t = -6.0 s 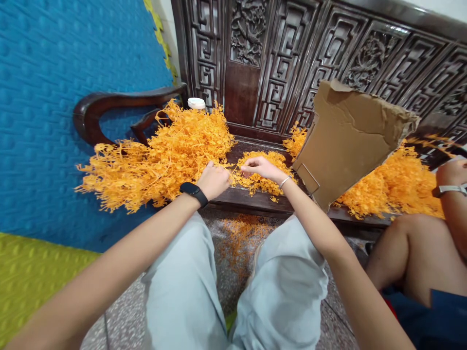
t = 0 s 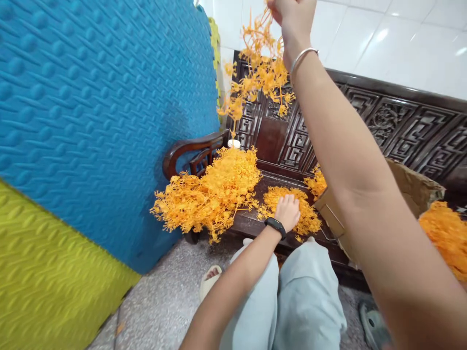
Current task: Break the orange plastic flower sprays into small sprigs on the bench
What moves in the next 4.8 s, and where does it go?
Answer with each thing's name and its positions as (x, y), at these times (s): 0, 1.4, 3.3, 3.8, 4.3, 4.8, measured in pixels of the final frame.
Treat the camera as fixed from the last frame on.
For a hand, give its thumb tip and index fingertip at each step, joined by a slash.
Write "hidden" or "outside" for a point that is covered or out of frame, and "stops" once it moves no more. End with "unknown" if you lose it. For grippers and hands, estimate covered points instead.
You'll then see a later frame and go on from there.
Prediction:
orange plastic flower spray: (259, 70) (296, 93) (285, 228) (277, 214) (273, 205) (302, 214)
left hand: (298, 209)/(295, 205) (215, 166)/(219, 173) unknown
right hand: outside/(268, 4) (341, 40)/(335, 42) (277, 208)/(277, 211) (245, 213)/(251, 210) (264, 187)/(261, 190) (309, 198)/(305, 191)

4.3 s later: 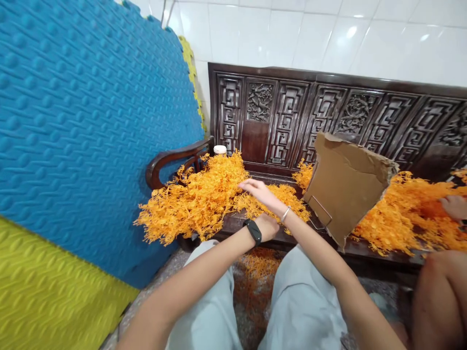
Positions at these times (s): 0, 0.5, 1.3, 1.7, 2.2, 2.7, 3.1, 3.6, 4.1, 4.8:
orange plastic flower spray: (252, 202) (276, 206) (266, 196) (268, 195) (274, 185) (272, 179) (276, 178) (294, 177) (281, 177) (281, 172)
left hand: (285, 226)/(280, 228) (275, 204)/(262, 175) (262, 196)/(260, 191) (255, 195)/(255, 189) (257, 194)/(254, 188) (251, 177)/(250, 180) (249, 174)/(248, 174) (264, 193)/(266, 201) (255, 193)/(253, 183) (263, 206)/(257, 206)
right hand: (240, 185)/(238, 189) (281, 190)/(277, 184) (269, 201)/(270, 187) (279, 189)/(283, 186) (284, 178)/(284, 179) (283, 176)/(279, 181) (291, 170)/(287, 176) (302, 171)/(295, 172) (293, 171)/(285, 174) (290, 173)/(287, 171)

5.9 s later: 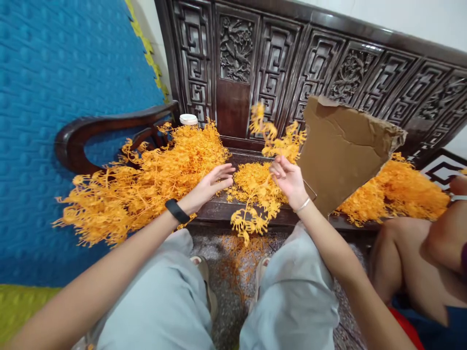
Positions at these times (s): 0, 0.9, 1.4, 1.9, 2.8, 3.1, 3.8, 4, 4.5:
orange plastic flower spray: (266, 170) (233, 232) (234, 216) (228, 220) (243, 209) (249, 202) (247, 203) (240, 205) (229, 215)
left hand: (234, 179)/(235, 166) (239, 182)/(237, 183) (247, 203)/(245, 187) (246, 194)/(238, 195) (231, 148)/(234, 168) (231, 149)/(229, 173) (249, 157)/(254, 162) (261, 177)/(261, 181) (249, 200)/(246, 200)
right hand: (279, 158)/(280, 157) (254, 211)/(252, 208) (245, 190)/(241, 194) (245, 190)/(246, 190) (252, 165)/(258, 166) (255, 162)/(263, 165) (261, 159)/(259, 156) (267, 169)/(266, 160) (241, 191)/(242, 198)

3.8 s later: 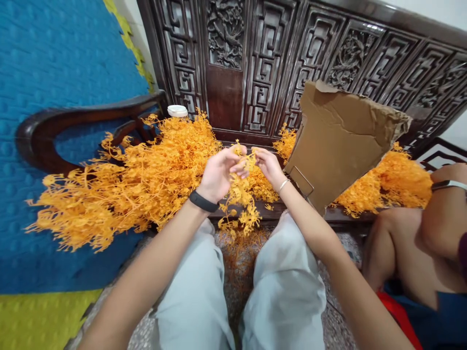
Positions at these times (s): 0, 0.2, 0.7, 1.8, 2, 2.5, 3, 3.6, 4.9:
orange plastic flower spray: (241, 199) (233, 202) (222, 213) (217, 209) (214, 215) (224, 227) (212, 214) (224, 211) (233, 223)
left hand: (241, 150)/(246, 155) (255, 171)/(256, 176) (243, 196)/(240, 196) (228, 184)/(226, 194) (223, 169)/(224, 198) (217, 167)/(199, 203) (237, 177)/(234, 180) (238, 176)/(240, 171) (232, 167)/(215, 188)
right hand: (255, 152)/(253, 149) (262, 162)/(261, 153) (234, 187)/(236, 194) (228, 184)/(234, 187) (226, 188)/(234, 190) (241, 185)/(242, 186) (262, 159)/(261, 160) (233, 180)/(235, 187) (237, 182)/(238, 194)

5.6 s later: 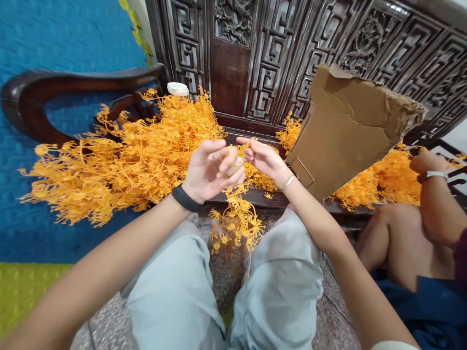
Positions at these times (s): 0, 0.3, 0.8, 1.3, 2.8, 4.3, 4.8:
orange plastic flower spray: (236, 216) (227, 194) (233, 195) (230, 192) (230, 223) (219, 204) (228, 199)
left hand: (225, 132)/(217, 169) (231, 143)/(246, 161) (223, 140)/(242, 146) (245, 159)/(246, 146) (213, 133)/(203, 160) (241, 160)/(237, 156) (235, 154)/(229, 157)
right hand: (247, 143)/(240, 146) (260, 154)/(262, 155) (261, 147)/(260, 152) (236, 167)/(238, 176) (255, 160)/(254, 167) (224, 177)/(227, 174) (226, 174)/(235, 172)

